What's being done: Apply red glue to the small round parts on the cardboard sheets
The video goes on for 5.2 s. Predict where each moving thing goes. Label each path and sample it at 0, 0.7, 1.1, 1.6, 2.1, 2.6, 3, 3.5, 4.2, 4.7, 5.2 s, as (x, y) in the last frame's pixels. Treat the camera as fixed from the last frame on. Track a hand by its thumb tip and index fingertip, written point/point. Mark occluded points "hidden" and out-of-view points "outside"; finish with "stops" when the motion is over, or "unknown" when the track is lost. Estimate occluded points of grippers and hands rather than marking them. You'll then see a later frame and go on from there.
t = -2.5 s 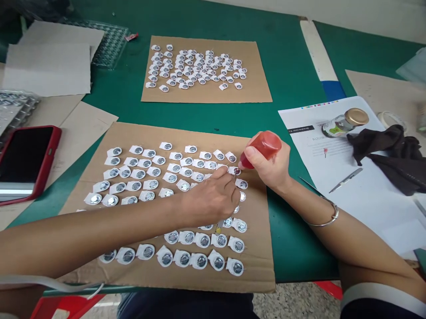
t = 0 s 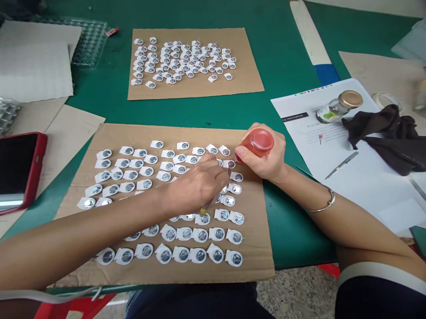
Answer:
red glue squeeze bottle: (256, 144) (257, 144) (256, 146) (256, 147) (257, 148) (255, 148) (255, 149) (255, 149) (268, 107) (252, 100) (245, 109)
thin metal tool with yellow end: (208, 204) (208, 201) (207, 185) (206, 182) (205, 182) (203, 177) (203, 168) (202, 166) (182, 158) (185, 161) (186, 164)
left hand: (221, 181)/(217, 190) (218, 180)/(218, 190) (222, 176)/(224, 183) (222, 175)/(223, 182) (223, 176)/(223, 182) (220, 173)/(222, 179) (218, 169)/(223, 174) (219, 169)/(223, 172) (203, 157)/(204, 158) (201, 157)/(203, 161) (201, 159)/(201, 166)
right hand: (232, 152)/(244, 146) (235, 152)/(245, 149) (233, 156)/(244, 149) (233, 155)/(245, 150) (234, 155)/(244, 150) (232, 156)/(241, 150) (232, 155)/(241, 151) (233, 154)/(242, 150) (257, 96)/(258, 108) (239, 87)/(242, 110) (230, 100)/(234, 114)

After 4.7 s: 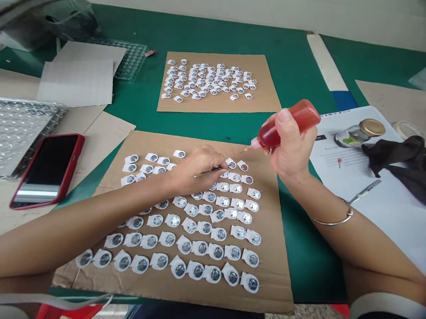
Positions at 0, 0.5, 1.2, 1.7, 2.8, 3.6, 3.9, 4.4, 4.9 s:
red glue squeeze bottle: (287, 125) (277, 131) (253, 143) (253, 142) (254, 142) (256, 141) (256, 141) (258, 141) (260, 145)
thin metal tool with yellow end: (210, 172) (210, 175) (209, 205) (209, 205) (210, 205) (209, 204) (209, 204) (208, 202) (210, 185)
left hand: (225, 170)/(226, 174) (225, 172)/(224, 178) (225, 178)/(222, 185) (225, 178)/(222, 184) (225, 178)/(223, 185) (225, 178)/(220, 187) (225, 178)/(222, 185) (224, 179)/(220, 186) (219, 177)/(221, 184)
right hand: (276, 113)/(273, 131) (264, 122)/(264, 135) (235, 143)/(241, 145) (236, 141)/(241, 144) (238, 140)/(241, 146) (242, 139)/(246, 142) (241, 140)/(245, 143) (243, 141)/(247, 143) (242, 144)/(249, 147)

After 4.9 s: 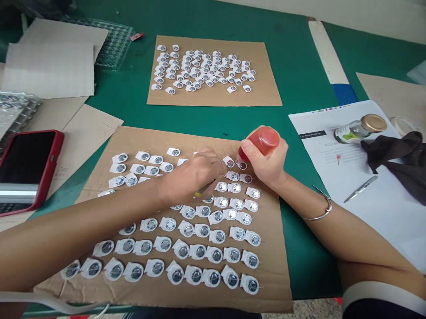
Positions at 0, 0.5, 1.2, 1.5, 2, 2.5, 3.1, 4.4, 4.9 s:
red glue squeeze bottle: (260, 143) (261, 147) (261, 147) (261, 147) (261, 148) (260, 148) (258, 149) (299, 138) (282, 147)
thin metal tool with yellow end: (207, 186) (208, 181) (208, 179) (206, 176) (205, 173) (205, 172) (204, 168) (216, 200) (214, 219)
left hand: (217, 177)/(219, 185) (224, 174)/(222, 182) (223, 174)/(222, 181) (220, 172)/(220, 178) (222, 171)/(223, 177) (220, 170)/(222, 177) (220, 169)/(222, 174) (231, 193)/(233, 197) (228, 197)/(226, 203)
right hand: (242, 142)/(248, 145) (240, 148)/(249, 148) (240, 149)/(248, 149) (241, 150)/(248, 149) (241, 150)/(247, 151) (240, 150)/(246, 149) (239, 151)/(245, 149) (292, 123)/(280, 139) (266, 140)/(266, 152)

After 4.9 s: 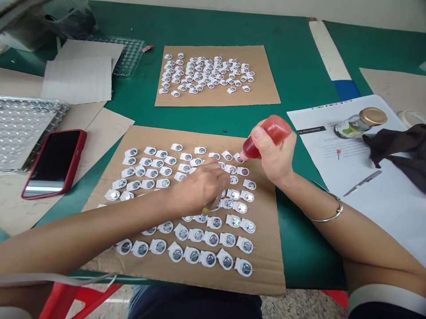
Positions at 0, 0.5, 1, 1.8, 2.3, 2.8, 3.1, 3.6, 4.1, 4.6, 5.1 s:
red glue squeeze bottle: (268, 136) (250, 147) (250, 147) (251, 145) (252, 144) (254, 144) (255, 145) (255, 147) (257, 158) (273, 167) (269, 167)
thin metal tool with yellow end: (210, 205) (217, 222) (217, 222) (216, 222) (216, 219) (213, 217) (213, 216) (213, 215) (216, 180) (212, 172) (212, 174)
left hand: (224, 185)/(221, 191) (228, 191)/(225, 196) (227, 189)/(225, 195) (228, 189)/(226, 195) (228, 187)/(225, 194) (227, 185)/(224, 194) (227, 186)/(224, 193) (226, 186)/(223, 195) (223, 176)/(221, 184) (224, 174)/(224, 178) (221, 174)/(224, 179)
right hand: (252, 130)/(255, 143) (231, 150)/(241, 153) (230, 150)/(239, 152) (233, 148)/(240, 149) (234, 147)/(243, 147) (235, 147)/(244, 147) (235, 148)/(246, 147) (233, 151)/(248, 150) (234, 167)/(245, 151) (258, 163)/(267, 158) (252, 164)/(261, 160)

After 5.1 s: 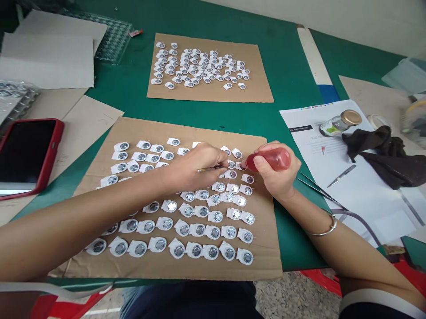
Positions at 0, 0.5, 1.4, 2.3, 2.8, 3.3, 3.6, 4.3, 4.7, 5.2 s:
red glue squeeze bottle: (269, 160) (268, 161) (268, 162) (264, 162) (283, 155) (292, 153) (291, 153) (266, 163) (262, 163) (263, 161)
thin metal tool with yellow end: (212, 168) (212, 168) (212, 167) (212, 165) (212, 165) (212, 189) (212, 189) (220, 231) stops
left hand: (222, 168)/(224, 173) (224, 168)/(222, 173) (223, 169)/(224, 173) (225, 168)/(223, 172) (225, 169)/(226, 171) (229, 184)/(230, 189) (227, 184)/(230, 188) (231, 194)/(227, 200) stops
right hand: (253, 158)/(262, 153) (252, 159)/(260, 153) (252, 160)/(258, 154) (248, 161)/(256, 154) (275, 150)/(274, 147) (286, 147)/(282, 145) (283, 148)/(280, 145) (245, 165)/(254, 160) (243, 166)/(251, 159) (242, 163)/(251, 158)

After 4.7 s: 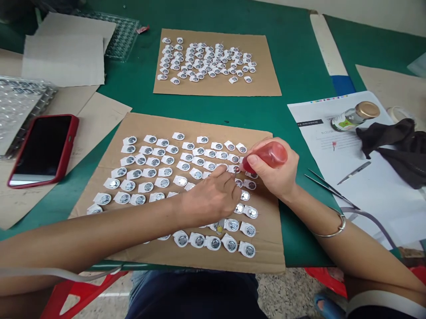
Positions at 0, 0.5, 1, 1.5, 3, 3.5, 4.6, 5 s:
red glue squeeze bottle: (266, 156) (267, 155) (268, 153) (271, 152) (277, 155) (275, 159) stops
thin metal tool with yellow end: (222, 223) (221, 223) (221, 222) (221, 218) (214, 200) (216, 190) (211, 176) (209, 171)
left hand: (234, 188)/(230, 194) (233, 187)/(230, 193) (233, 187)/(228, 194) (232, 186)/(228, 194) (215, 188)/(224, 193) (227, 181)/(231, 187) (229, 174)/(229, 177) (228, 174)/(229, 175)
right hand: (246, 159)/(254, 152) (246, 156)/(255, 151) (248, 153)/(258, 147) (249, 154)/(260, 149) (255, 156)/(264, 152) (253, 160)/(264, 155) stops

